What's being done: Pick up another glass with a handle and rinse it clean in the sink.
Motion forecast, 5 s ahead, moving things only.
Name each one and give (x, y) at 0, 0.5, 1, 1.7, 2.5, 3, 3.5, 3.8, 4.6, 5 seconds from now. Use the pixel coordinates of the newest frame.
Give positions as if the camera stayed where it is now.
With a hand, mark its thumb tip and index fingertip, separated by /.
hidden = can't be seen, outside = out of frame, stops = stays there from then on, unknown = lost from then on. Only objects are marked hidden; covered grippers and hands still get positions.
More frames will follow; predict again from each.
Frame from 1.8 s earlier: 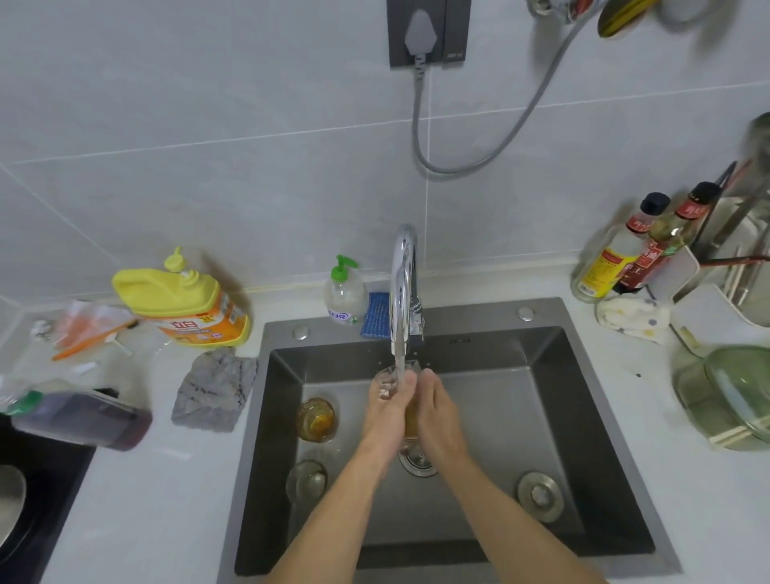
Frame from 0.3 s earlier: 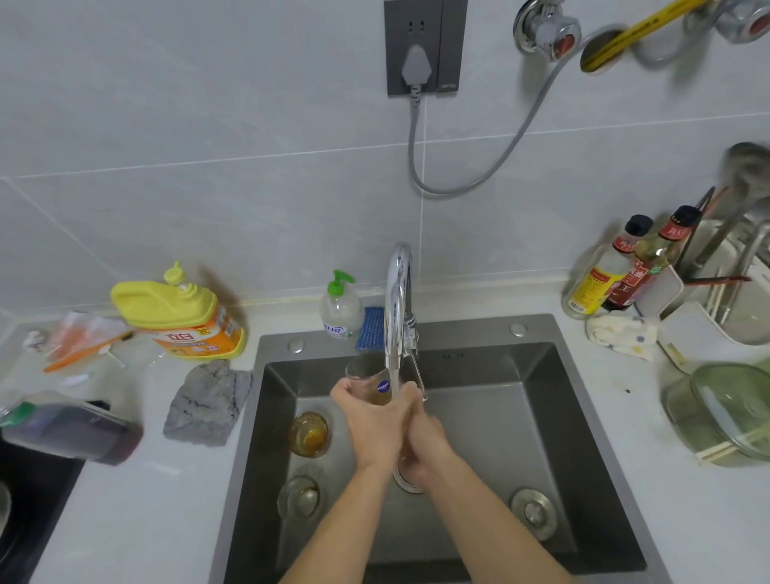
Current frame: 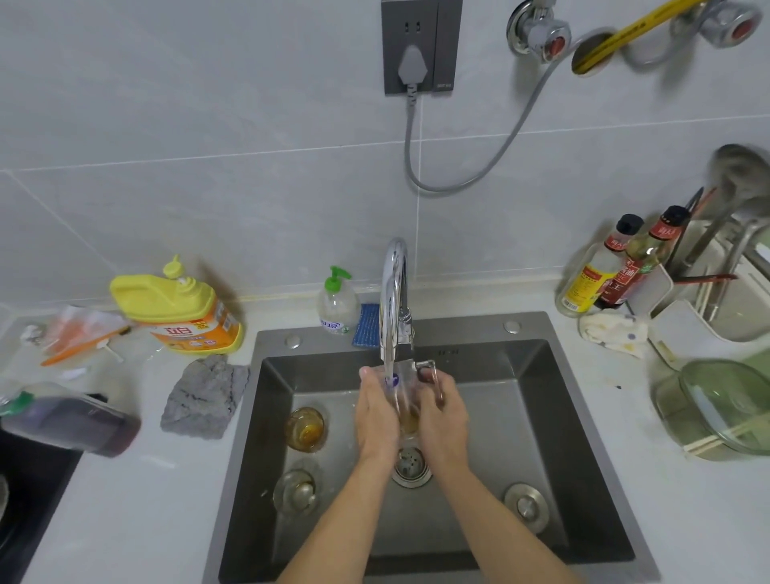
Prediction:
clear glass mug with handle: (405, 395) (389, 384) (384, 402) (383, 402) (374, 402) (377, 397) (376, 403) (377, 404) (374, 409) (369, 404)
left hand: (363, 369)/(400, 379) (364, 367)/(395, 374) (369, 383)/(395, 391) (360, 372)/(391, 399) (352, 384)/(379, 391) (360, 381)/(388, 401) (360, 385)/(386, 402) (355, 380)/(386, 408) (357, 385)/(382, 396) (341, 381)/(373, 391)
right hand: (426, 387)/(422, 376) (386, 384)/(411, 357) (382, 388)/(408, 396) (381, 378)/(391, 412) (381, 410)/(377, 427) (366, 403)/(368, 425) (363, 414)/(357, 418) (369, 404)/(367, 419) (386, 385)/(369, 412) (382, 388)/(364, 414)

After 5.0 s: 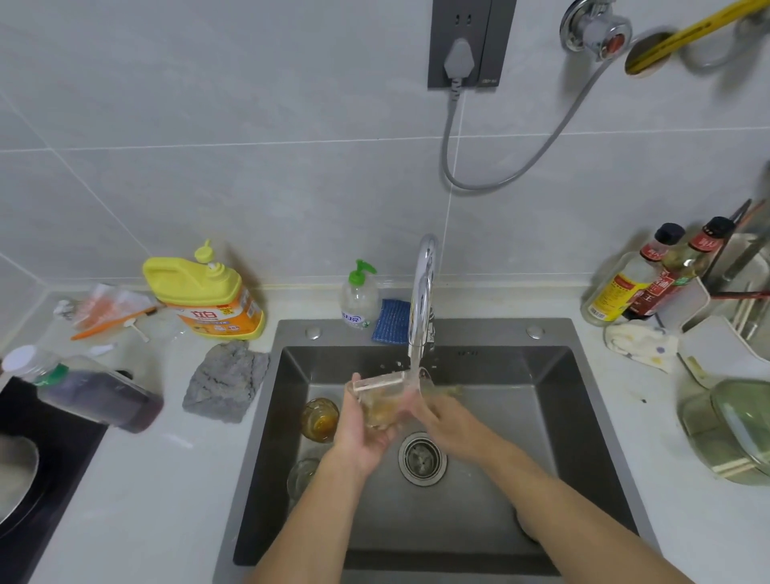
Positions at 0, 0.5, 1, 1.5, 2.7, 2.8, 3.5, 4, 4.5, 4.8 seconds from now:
clear glass mug with handle: (390, 400) (398, 402) (400, 403) (397, 400) (404, 395) (399, 389) (411, 394) (403, 387) (416, 383) (412, 387)
left hand: (362, 375)/(392, 387) (379, 377)/(404, 396) (389, 383)/(413, 395) (384, 391)/(409, 407) (400, 372)/(423, 382) (397, 371)/(420, 380) (398, 369)/(422, 378) (376, 365)/(401, 381) (403, 357)/(419, 384) (400, 362)/(417, 383)
right hand: (406, 385)/(384, 409) (392, 419)/(380, 424) (387, 389)/(383, 412) (397, 415)/(406, 375) (394, 382)/(401, 361) (396, 369)/(394, 363) (424, 358)/(429, 381) (405, 403)/(402, 403) (393, 408)/(399, 412) (406, 413)/(415, 404)

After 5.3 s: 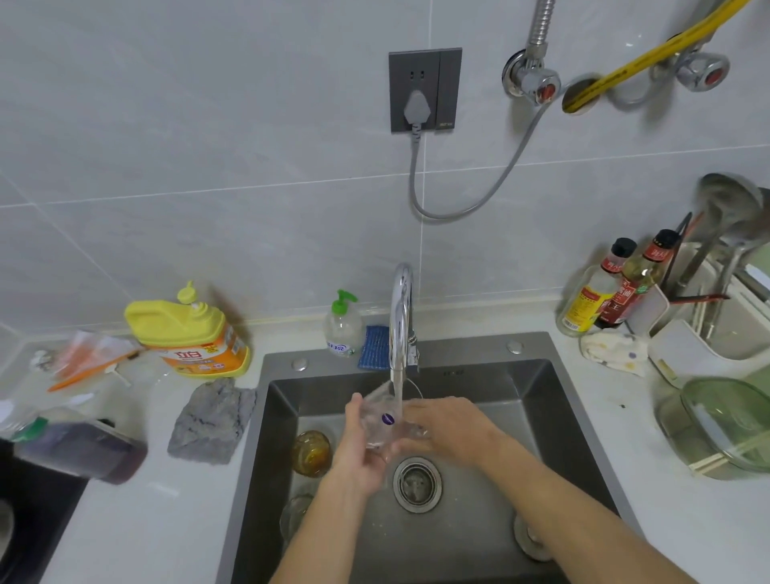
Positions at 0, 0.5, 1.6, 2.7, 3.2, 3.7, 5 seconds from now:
clear glass mug with handle: (390, 415) (394, 421) (407, 429) (396, 408) (417, 389) (398, 409) (385, 411)
left hand: (370, 394)/(391, 414) (381, 401)/(406, 413) (397, 401)/(430, 428) (383, 397)/(401, 404) (424, 376)/(417, 385) (377, 374)/(399, 390) (408, 427)/(390, 424)
right hand: (389, 443)/(400, 428) (389, 394)/(399, 440) (405, 386)/(401, 390) (392, 383)/(402, 394) (422, 403)/(432, 378) (418, 376)/(401, 395) (398, 395)/(395, 397)

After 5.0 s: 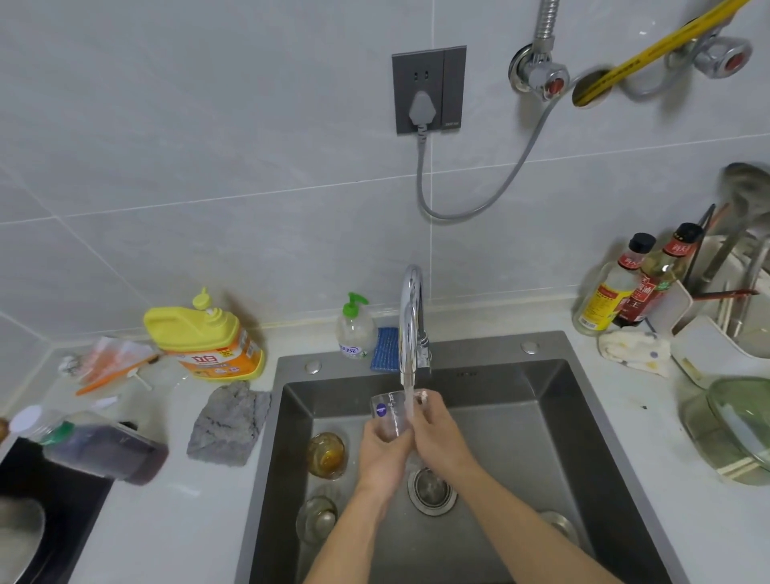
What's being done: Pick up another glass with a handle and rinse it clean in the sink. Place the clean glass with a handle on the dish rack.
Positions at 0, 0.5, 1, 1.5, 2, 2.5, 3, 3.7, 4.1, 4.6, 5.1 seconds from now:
clear glass mug with handle: (397, 413) (406, 439) (428, 470) (447, 455) (514, 477) outside hidden hidden hidden hidden hidden
left hand: (420, 430)/(402, 426) (427, 411)/(400, 421) (413, 432)/(441, 461) (474, 436)/(460, 449) (521, 531)/(522, 456) outside unknown
right hand: (410, 397)/(406, 399) (420, 361)/(412, 368) (432, 411)/(426, 425) (479, 444)/(471, 438) (558, 510)/(547, 489) outside unknown

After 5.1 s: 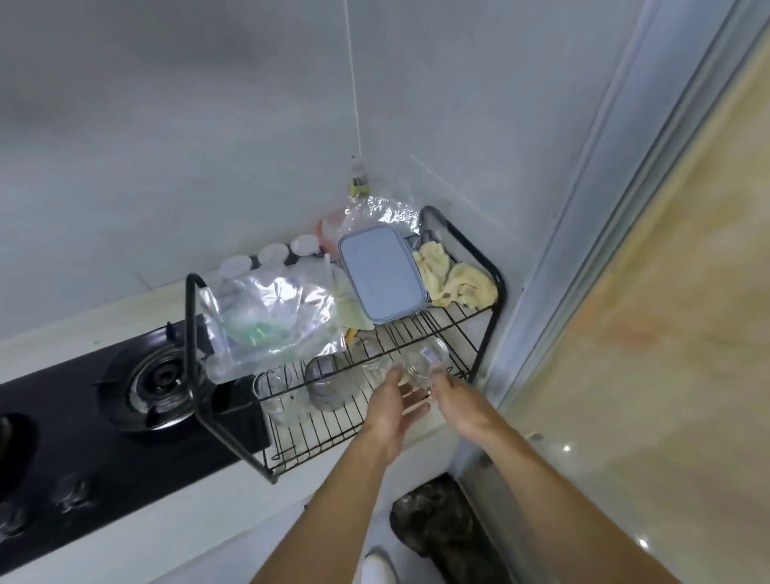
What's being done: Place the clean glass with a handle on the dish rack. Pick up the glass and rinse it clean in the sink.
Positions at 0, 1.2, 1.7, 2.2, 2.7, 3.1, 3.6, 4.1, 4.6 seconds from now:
clear glass mug with handle: (423, 362) (405, 341) (405, 341) hidden hidden hidden hidden hidden hidden
left hand: (398, 366)/(423, 373) (354, 421)/(336, 403) outside unknown
right hand: (433, 361)/(416, 392) (359, 414)/(362, 400) outside unknown

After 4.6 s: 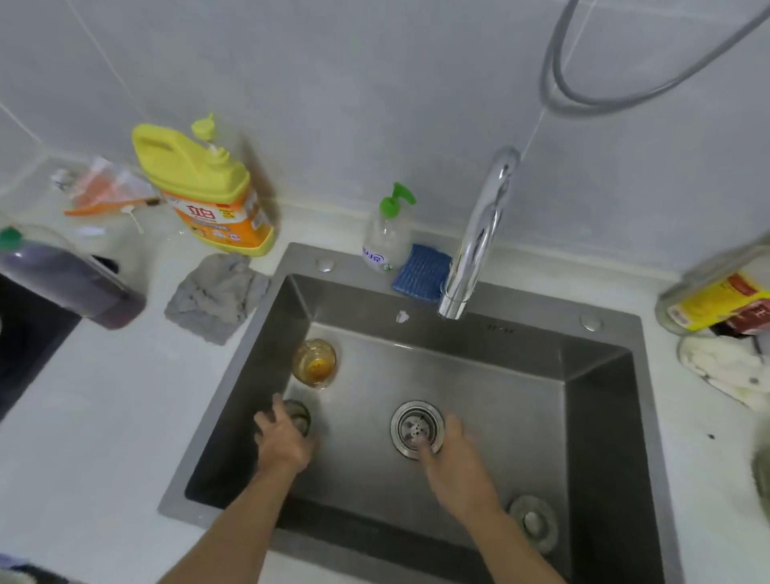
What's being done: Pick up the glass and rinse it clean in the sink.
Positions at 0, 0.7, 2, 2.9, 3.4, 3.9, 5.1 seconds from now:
clear drinking glass: (292, 419) (409, 363) (414, 368) (403, 368) (427, 389) (424, 391) (406, 376)
left hand: (321, 438)/(278, 396) (424, 392)/(406, 344) (391, 333)/(410, 353) (432, 368)/(391, 344) (423, 363)/(447, 380) (401, 350)/(443, 377) (401, 345)/(422, 381)
right hand: (421, 434)/(438, 403) (446, 342)/(458, 298) (431, 369)/(429, 355) (439, 379)/(402, 397) (449, 368)/(428, 368) (403, 374)/(434, 356) (391, 372)/(396, 412)

